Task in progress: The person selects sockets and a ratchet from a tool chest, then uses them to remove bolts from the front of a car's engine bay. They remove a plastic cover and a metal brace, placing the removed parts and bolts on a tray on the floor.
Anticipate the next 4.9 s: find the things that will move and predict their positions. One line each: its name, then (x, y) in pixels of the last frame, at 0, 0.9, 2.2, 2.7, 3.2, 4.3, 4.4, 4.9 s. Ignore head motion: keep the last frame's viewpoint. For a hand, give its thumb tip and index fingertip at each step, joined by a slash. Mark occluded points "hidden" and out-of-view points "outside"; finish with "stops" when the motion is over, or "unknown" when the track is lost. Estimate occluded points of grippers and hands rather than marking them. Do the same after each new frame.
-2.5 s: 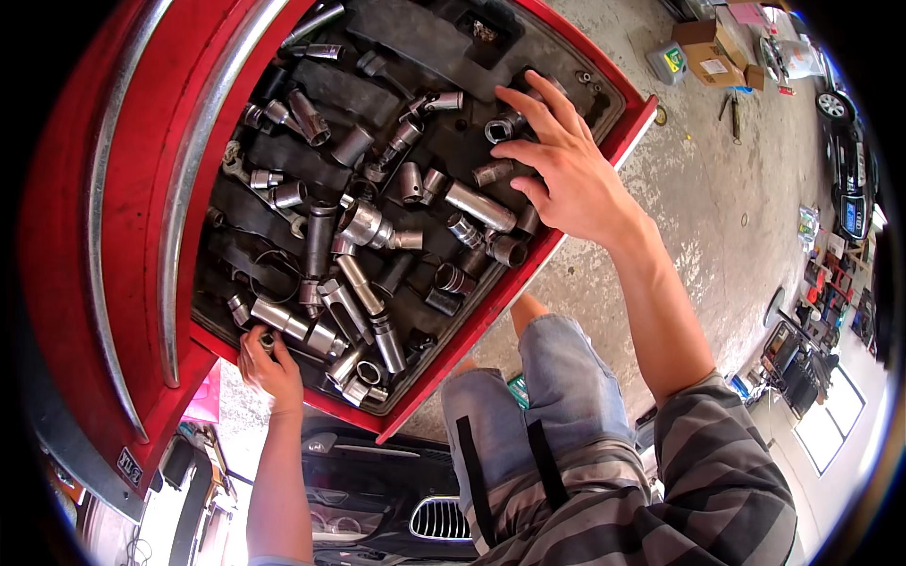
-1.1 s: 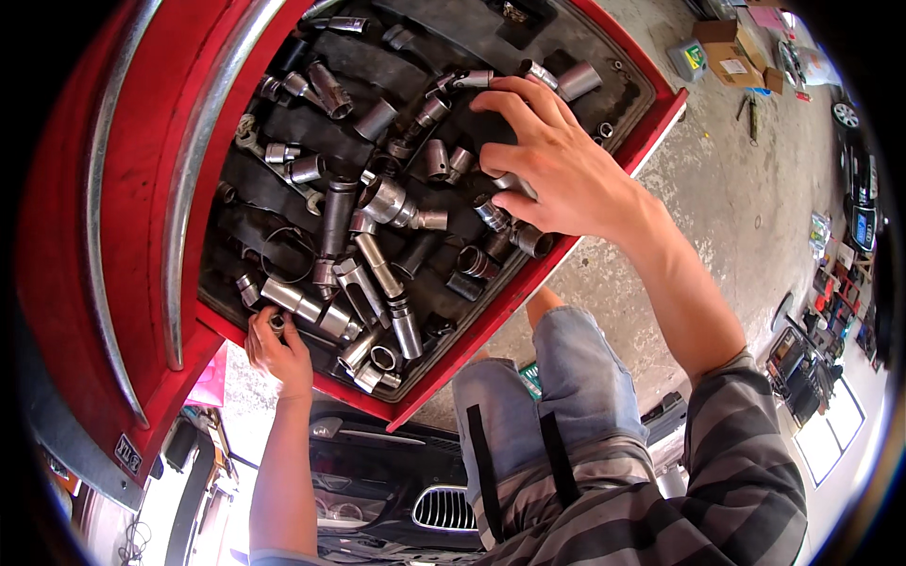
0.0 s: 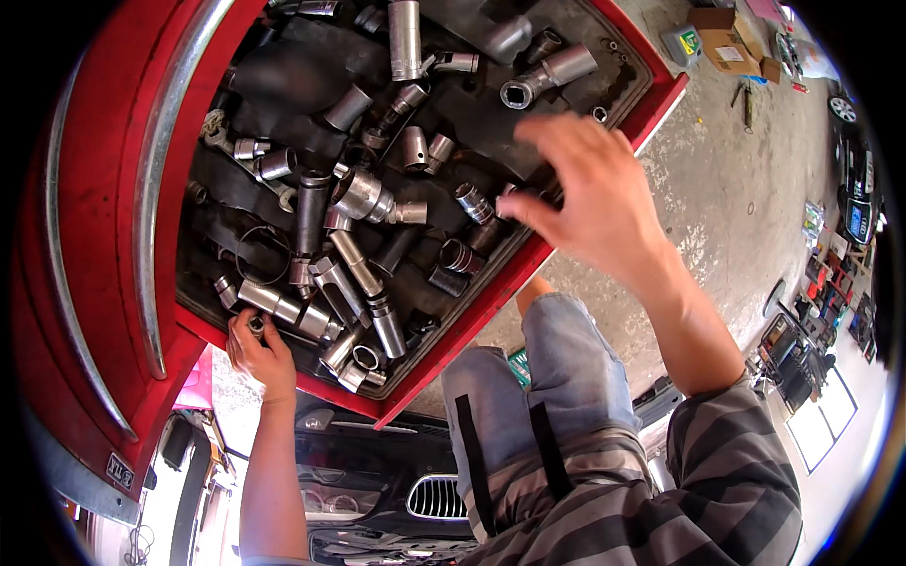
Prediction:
small steel socket: (256, 325) (258, 323) (331, 515) (387, 515) (385, 509) (365, 507) (381, 503) (416, 515)
large chrome ratchet: hidden hidden hidden hidden outside (747, 344) (746, 332) (759, 370)
red drawer of sockets: (411, 198) (411, 198) (509, 346) (527, 400) stops
left hand: (264, 315)/(250, 308) (268, 312)/(255, 308) (322, 507)/(337, 496) (387, 511)/(376, 494) (380, 504)/(368, 490) (365, 500)/(349, 483) (385, 497)/(364, 480) (437, 496)/(397, 488)
right hand: (518, 184)/(535, 142) (486, 172)/(474, 143) (573, 228)/(529, 256) (609, 359)/(617, 359) (513, 344)/(491, 334) (702, 287)/(705, 282) (703, 285)/(704, 282) (698, 251)/(704, 286)

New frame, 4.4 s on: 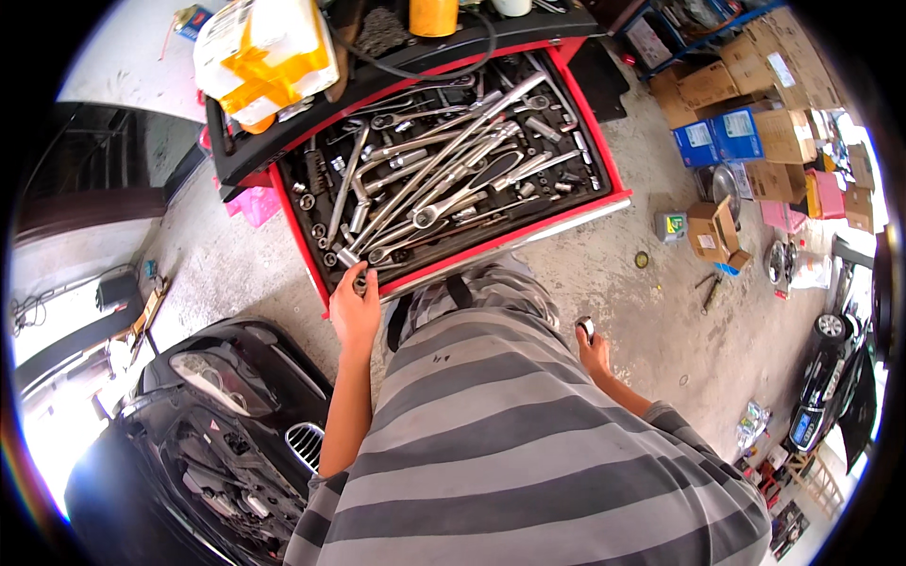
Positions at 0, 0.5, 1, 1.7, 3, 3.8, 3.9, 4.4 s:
small steel socket: (360, 283) (373, 296) (375, 297) (398, 281) (477, 278) (583, 438) (605, 432) (673, 497)
large chrome ratchet: (586, 328) (585, 334) (587, 328) (585, 305) (491, 356) outside (631, 544) (673, 558)
chrome extension bar: (522, 170) (522, 170) (522, 170) (522, 170) (495, 243) (614, 446) (613, 428) (662, 477)
left hand: (372, 271)/(362, 267) (396, 281)/(377, 275) (402, 284)/(378, 278) (420, 269)/(402, 266) (517, 301)/(518, 285) (584, 470)/(584, 465) (613, 465)/(609, 461) (672, 509)/(672, 499)
right hand: (578, 327)/(584, 339) (575, 297)/(577, 326) (582, 297)/(579, 323) (580, 285)/(583, 313) (510, 347)/(535, 330) (521, 475)/(530, 448) (546, 465)/(567, 447) (646, 517)/(639, 507)

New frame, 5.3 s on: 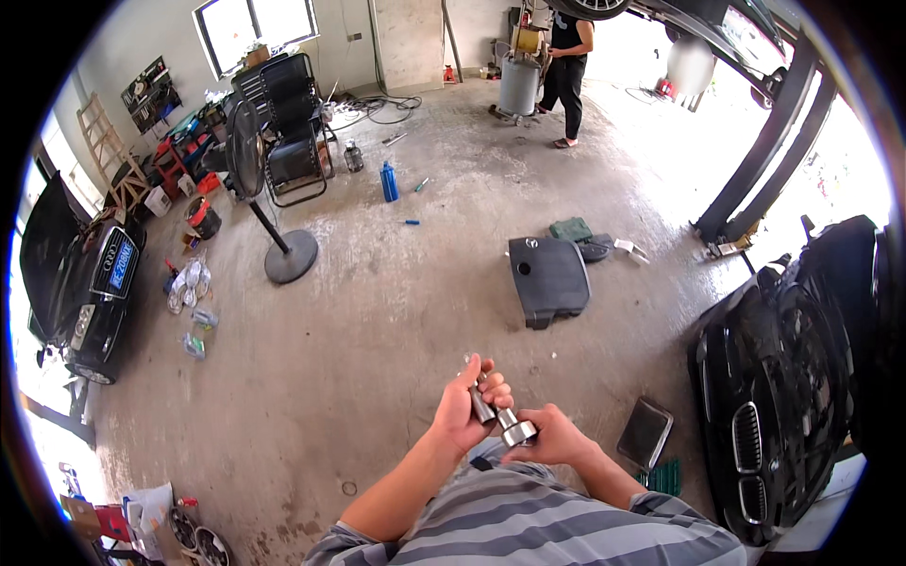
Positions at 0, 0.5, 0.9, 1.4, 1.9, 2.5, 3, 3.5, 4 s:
small steel socket: (481, 406) (405, 173) (451, 93) (426, 59) (384, 49) (339, 64) hidden hidden hidden
large chrome ratchet: (527, 434) (451, 184) (469, 110) (450, 63) (394, 44) (368, 43) (356, 58) hidden hidden
chrome extension bar: (497, 403) (418, 193) (469, 112) (436, 72) (389, 51) (364, 46) hidden hidden hidden
gray tool drawer with silver handle: hidden hidden hidden hidden hidden (291, 48) (275, 64) (276, 77) (277, 84)
left hand: (475, 354)/(490, 365) (401, 153)/(403, 159) (458, 84)/(454, 86) (427, 54)/(429, 54) (383, 44)/(387, 46) (338, 62)/(339, 61) (286, 75)/(286, 76) (285, 83)/(287, 86) (275, 93)/(275, 96)
right hand: (505, 456)/(519, 434) (434, 198)/(436, 190) (454, 115)/(459, 113) (442, 69)/(444, 68) (389, 47)/(390, 46) (365, 45)/(365, 45) (354, 59)/(356, 59) (354, 64)/(356, 65) (346, 64)/(347, 65)

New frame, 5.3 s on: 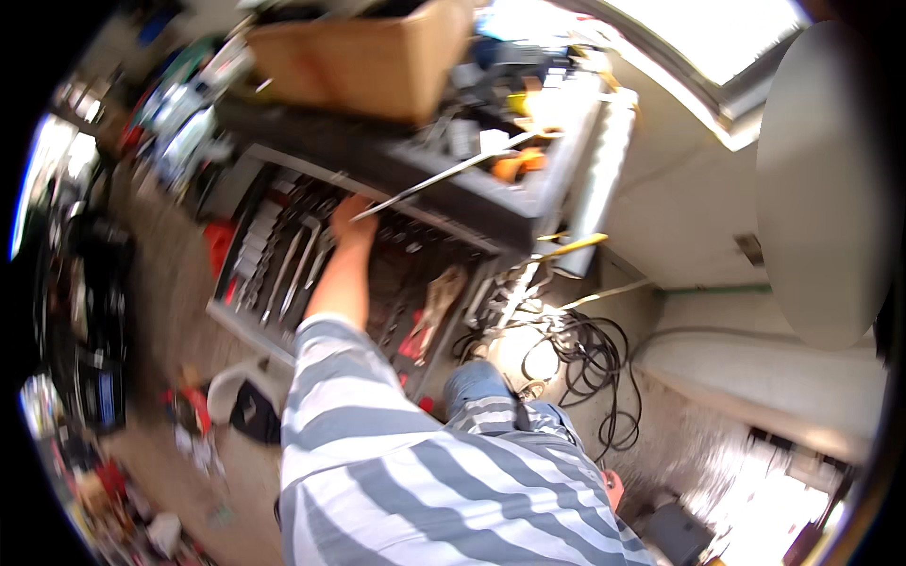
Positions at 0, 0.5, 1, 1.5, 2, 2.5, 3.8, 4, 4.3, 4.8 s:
small steel socket: hidden hidden hidden (683, 508) outside outside outside outside outside outside
large chrome ratchet: hidden (577, 512) outside outside outside hidden outside outside outside outside
chrome extension bar: hidden (589, 503) outside outside hidden hidden outside outside outside outside
left hand: (372, 206)/(368, 200) (565, 310)/(559, 297) (642, 441)/(635, 438) (681, 514)/(677, 514) outside outside outside outside outside outside
right hand: (602, 474)/(605, 473) (574, 510)/(577, 511) (564, 564)/(564, 561) outside outside outside outside outside outside outside

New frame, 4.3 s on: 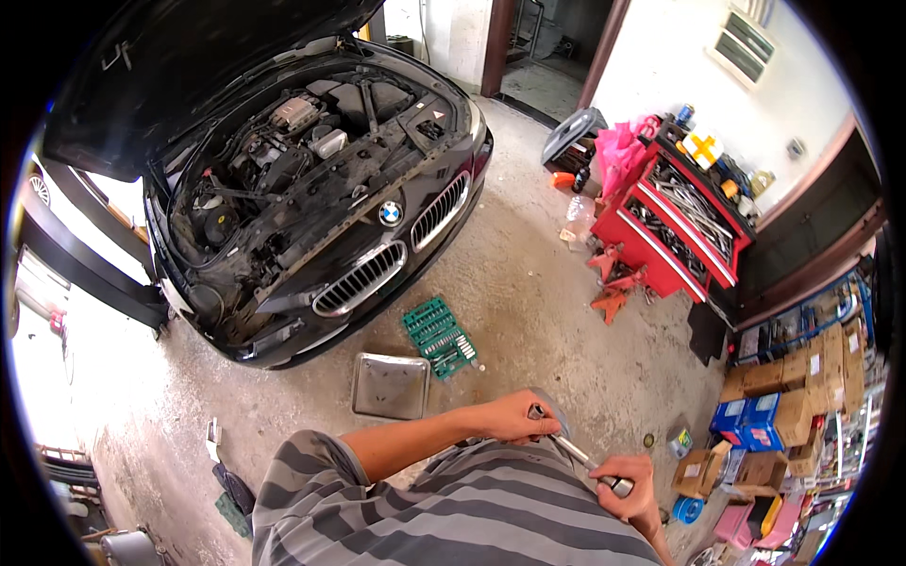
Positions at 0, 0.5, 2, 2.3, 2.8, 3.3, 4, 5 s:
small steel socket: (537, 412) (515, 214) (412, 188) (403, 186) (402, 174) (402, 172) (418, 193) hidden
large chrome ratchet: (621, 487) (586, 180) (385, 96) (372, 86) (351, 61) (362, 58) (353, 63) (361, 58)
chrome extension bar: (575, 453) (551, 189) (372, 119) (366, 97) (355, 73) stops
short chrome socket: (551, 434) hidden (371, 122) (362, 105) (358, 79) (360, 78) (363, 80) hidden
left hand: (558, 428)/(547, 437) (526, 182)/(529, 193) (398, 155)/(403, 157) (388, 154)/(394, 157) (381, 145)/(386, 148) (383, 143)/(386, 145) (404, 168)/(394, 172) (351, 73)/(345, 73)
right hand: (599, 484)/(593, 472) (574, 191)/(564, 189) (377, 116)/(375, 119) (369, 94)/(367, 97) (349, 72)/(352, 68) (349, 72)/(352, 69) (352, 74)/(341, 69) (375, 51)/(377, 48)

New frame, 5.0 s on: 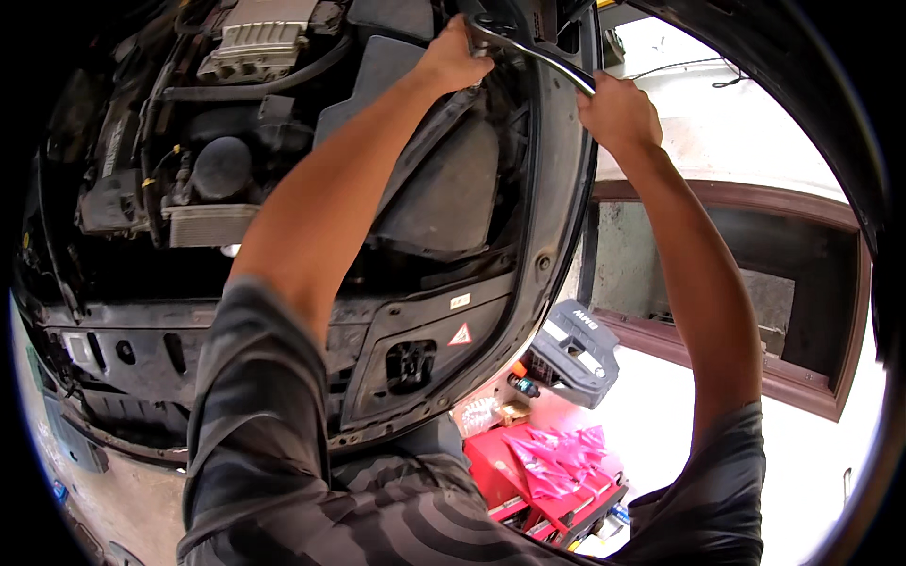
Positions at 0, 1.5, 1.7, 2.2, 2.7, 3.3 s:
large chrome ratchet: (535, 52) outside outside outside outside outside
chrome extension bar: (478, 52) (438, 47) (431, 57) (440, 48) (441, 37) (434, 29)
left hand: (468, 47)/(463, 30) (464, 74)/(441, 53) (452, 76)/(430, 66) (452, 71)/(429, 59) (443, 12)/(427, 20) (445, 22)/(432, 32)
right hand: (576, 89)/(590, 85) outside outside (493, 4)/outside outside outside

